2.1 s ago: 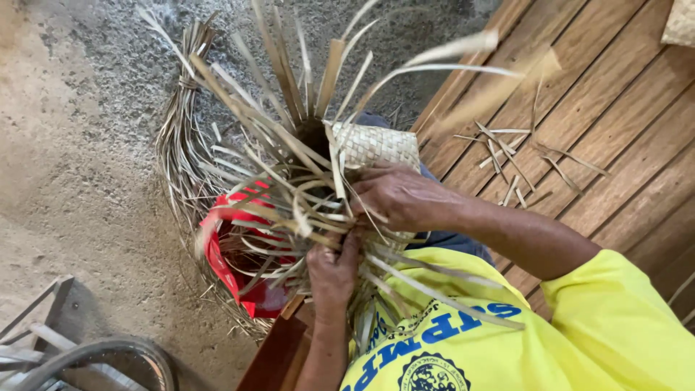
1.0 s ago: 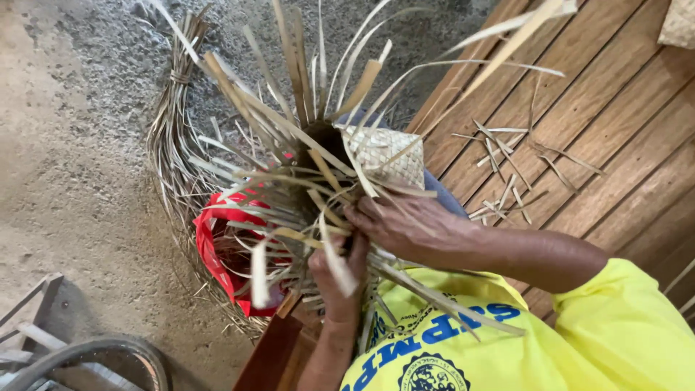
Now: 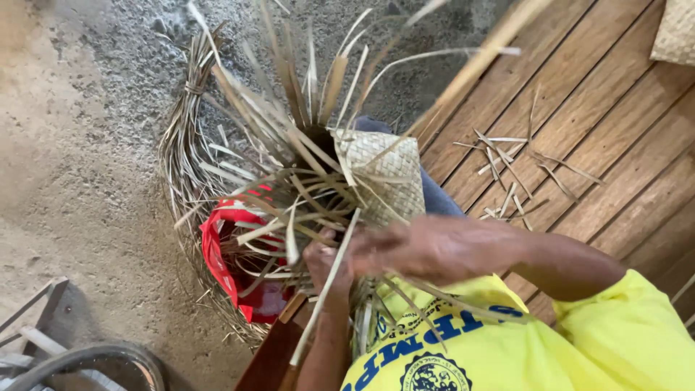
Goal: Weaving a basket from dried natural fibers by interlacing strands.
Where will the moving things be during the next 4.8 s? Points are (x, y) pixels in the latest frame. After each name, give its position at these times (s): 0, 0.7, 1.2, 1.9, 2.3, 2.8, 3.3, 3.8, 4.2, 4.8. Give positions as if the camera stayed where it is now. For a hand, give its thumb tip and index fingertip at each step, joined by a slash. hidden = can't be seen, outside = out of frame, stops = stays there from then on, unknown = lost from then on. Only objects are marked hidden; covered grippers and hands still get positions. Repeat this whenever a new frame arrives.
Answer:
left hand: (356, 234)/(346, 233) (333, 267)/(336, 259) (330, 262)/(335, 260) (339, 273)/(332, 269) (339, 269)/(336, 272) (334, 261)/(335, 262) (336, 261)/(336, 263) (340, 257)/(345, 255) (338, 254)/(341, 259) (330, 258)/(333, 257)
right hand: (380, 286)/(357, 286) (355, 220)/(363, 221) (346, 255)/(354, 245) (337, 267)/(332, 258) (339, 248)/(348, 254) (355, 243)/(338, 232) (354, 266)/(343, 251) (349, 257)/(353, 244) (364, 229)/(360, 222) (361, 203)/(352, 203)

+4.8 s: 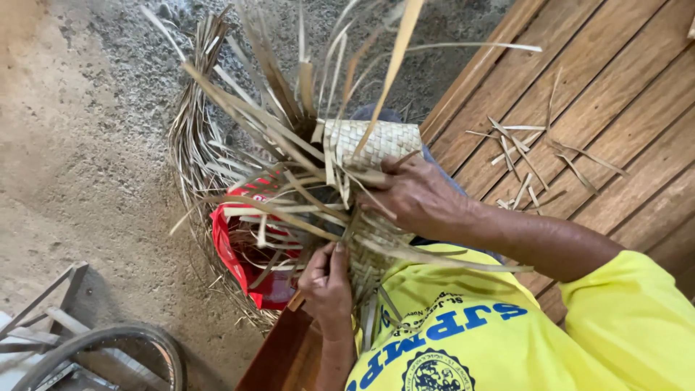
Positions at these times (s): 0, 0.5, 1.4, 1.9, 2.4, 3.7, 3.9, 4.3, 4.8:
left hand: (336, 249)/(340, 247) (340, 247)/(346, 256) (344, 252)/(353, 239) (335, 243)/(344, 247) (339, 233)/(341, 234) (351, 241)/(349, 246) (342, 242)/(336, 247) (349, 238)/(357, 243) (345, 247)/(349, 239)
right hand: (368, 195)/(359, 194) (366, 245)/(337, 224) (340, 243)/(341, 245) (343, 252)/(350, 258) (360, 241)/(343, 230) (335, 246)/(326, 242) (338, 249)/(326, 246) (356, 255)/(345, 256) (372, 242)/(355, 232)

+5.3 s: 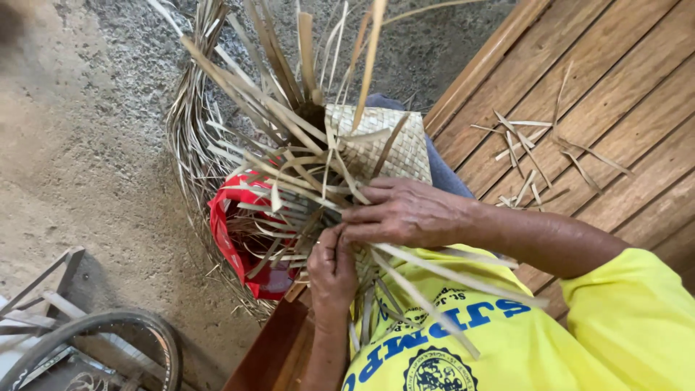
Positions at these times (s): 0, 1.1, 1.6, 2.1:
right hand: (362, 248)/(342, 237) (377, 238)/(347, 233) (373, 233)/(354, 226) (349, 228)/(340, 219)

